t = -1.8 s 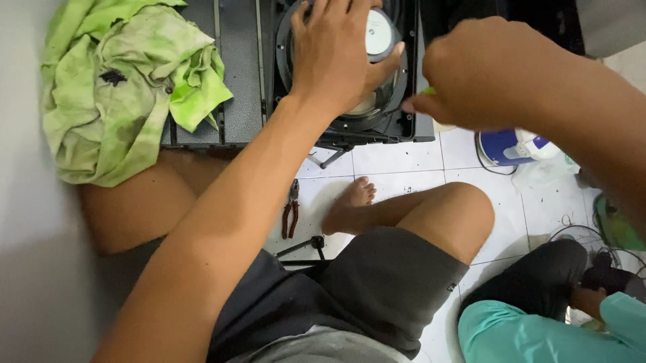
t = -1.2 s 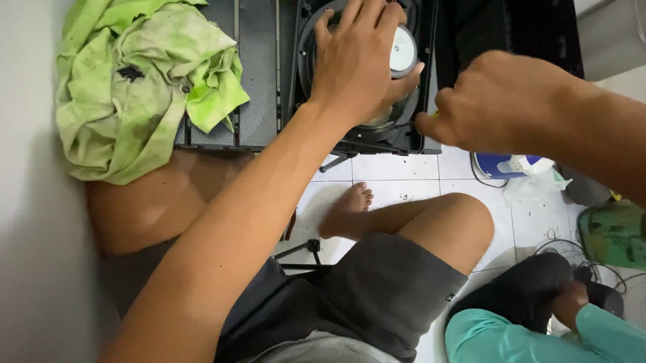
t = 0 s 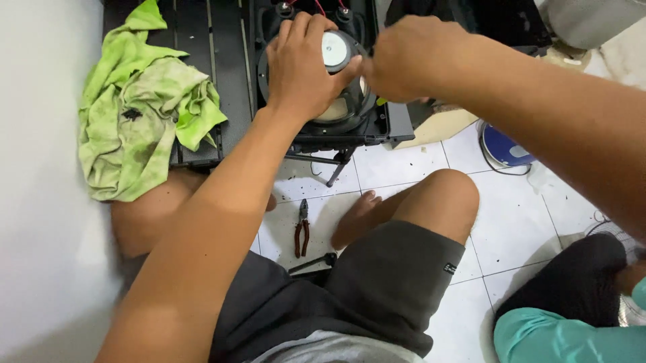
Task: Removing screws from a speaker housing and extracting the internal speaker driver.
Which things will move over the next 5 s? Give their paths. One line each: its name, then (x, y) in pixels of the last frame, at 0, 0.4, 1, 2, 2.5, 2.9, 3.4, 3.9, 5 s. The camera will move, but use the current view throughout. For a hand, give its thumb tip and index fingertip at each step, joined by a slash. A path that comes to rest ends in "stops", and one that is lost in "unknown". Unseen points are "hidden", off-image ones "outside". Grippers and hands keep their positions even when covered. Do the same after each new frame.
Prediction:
right hand: (366, 70)/(407, 90) (374, 103)/(405, 83) (368, 81)/(404, 93) (373, 94)/(407, 78) (372, 95)/(385, 82) (375, 100)/(414, 89) (369, 103)/(390, 88) (379, 100)/(407, 87) (388, 105)/(401, 85)

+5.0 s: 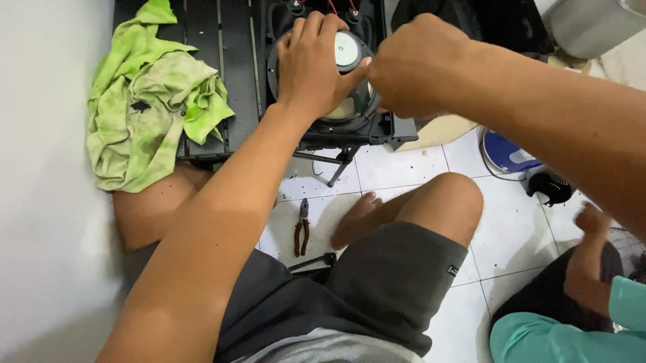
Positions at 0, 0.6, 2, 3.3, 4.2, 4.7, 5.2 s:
lime green screwdriver: hidden (397, 100) (400, 73) (407, 71) (402, 67) (400, 71) (397, 67)
left hand: (364, 63)/(343, 31) (384, 113)/(387, 96) (394, 105)/(383, 83) (391, 108)/(384, 92) (388, 107)/(382, 83) stops
right hand: (394, 104)/(407, 85) (400, 94)/(413, 105) (392, 75)/(400, 58) (390, 74)/(408, 57) (389, 70)/(405, 54) (390, 73)/(406, 49) (384, 63)/(413, 60)

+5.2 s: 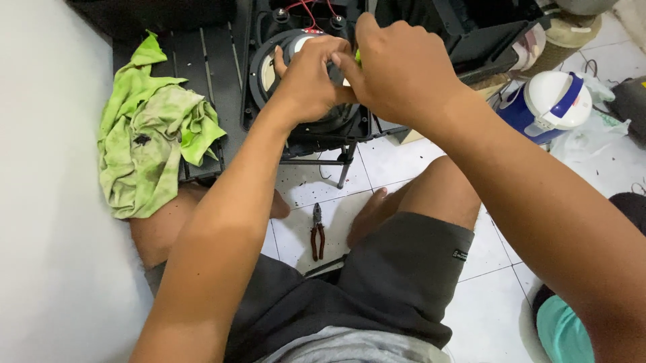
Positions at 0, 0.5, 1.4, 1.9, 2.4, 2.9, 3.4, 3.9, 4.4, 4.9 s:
lime green screwdriver: (358, 56) (356, 63) (361, 62) (358, 60) (356, 65) (350, 66) (342, 65) (352, 62) (356, 63) (371, 61)
left hand: (361, 99)/(352, 78) (359, 102)/(352, 74) (357, 103)/(352, 81) (355, 99)/(350, 77) (354, 99)/(340, 82) (349, 97)/(342, 80) (349, 96)/(343, 79) (352, 100)/(338, 83) (356, 112)/(347, 81) (333, 118)/(349, 100)
right hand: (345, 55)/(374, 46) (345, 59)/(369, 50) (351, 66)/(362, 41) (352, 65)/(362, 32) (331, 67)/(363, 49) (342, 70)/(365, 40) (332, 73)/(355, 33) (337, 69)/(358, 38) (345, 75)/(362, 43) (364, 54)/(376, 27)

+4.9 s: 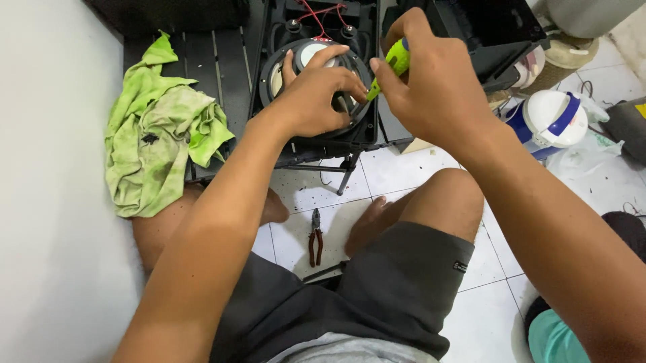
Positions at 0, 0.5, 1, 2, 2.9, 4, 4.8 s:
lime green screwdriver: (388, 71) (398, 57) (330, 75) (325, 188) (333, 164) (275, 97) (272, 103)
black speaker housing panel with driver: (318, 66) (318, 66) (318, 66) (313, 83) (314, 92) (320, 93) (322, 92)
small metal screw: (350, 117) (356, 97) (155, 120) hidden hidden hidden hidden
left hand: (342, 123)/(359, 106) (342, 111)/(352, 103) (156, 127)/(157, 119) (233, 132)/(226, 109) (253, 124)/(230, 100) (262, 150)/(243, 107) (261, 152)/(244, 107)
right hand: (380, 64)/(396, 38) (407, 29)/(424, 8) (334, 50)/(345, 31) (313, 166)/(312, 149) (327, 133)/(329, 126) (261, 76)/(277, 65) (262, 82)/(275, 73)

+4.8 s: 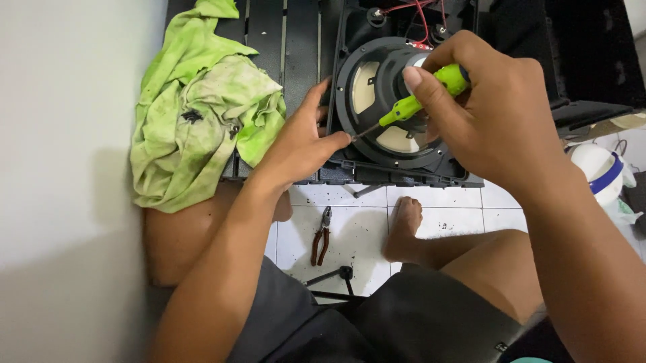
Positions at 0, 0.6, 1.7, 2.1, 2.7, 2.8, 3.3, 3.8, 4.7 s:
lime green screwdriver: (412, 103) (407, 104) (382, 96) (377, 92) (370, 109) (371, 111) (379, 92) (376, 111) (376, 107)
left hand: (342, 141)/(331, 80) (343, 141)/(332, 80) (337, 124)/(336, 80) (337, 123)/(336, 79) (337, 124)/(331, 73) (336, 122)/(332, 71) (337, 120)/(333, 70) (337, 121)/(333, 70) (349, 120)/(355, 72)
right hand: (413, 75)/(430, 67) (404, 78)/(424, 69) (364, 84)/(401, 75) (367, 64)/(395, 62) (364, 78)/(403, 83) (369, 87)/(391, 82) (353, 89)/(389, 72) (379, 55)/(419, 61) (381, 64)/(407, 63)

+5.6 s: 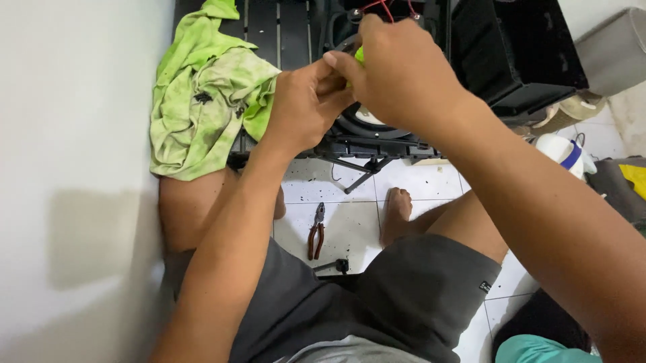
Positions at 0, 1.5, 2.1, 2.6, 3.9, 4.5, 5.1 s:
lime green screwdriver: (359, 55) (351, 61) (347, 57) (344, 62) hidden (353, 69) (346, 65)
left hand: (357, 95)/(358, 77) (353, 88)/(344, 81) (352, 93)/(340, 87) (349, 90)/(335, 90) (364, 97)/(353, 86) (358, 100)/(354, 83) (350, 105)/(360, 84)
right hand: (339, 56)/(371, 50) (338, 67)/(357, 50) (336, 62)/(363, 47) (333, 67)/(358, 47) (353, 67)/(370, 52) (349, 72)/(363, 44) (349, 73)/(363, 52)

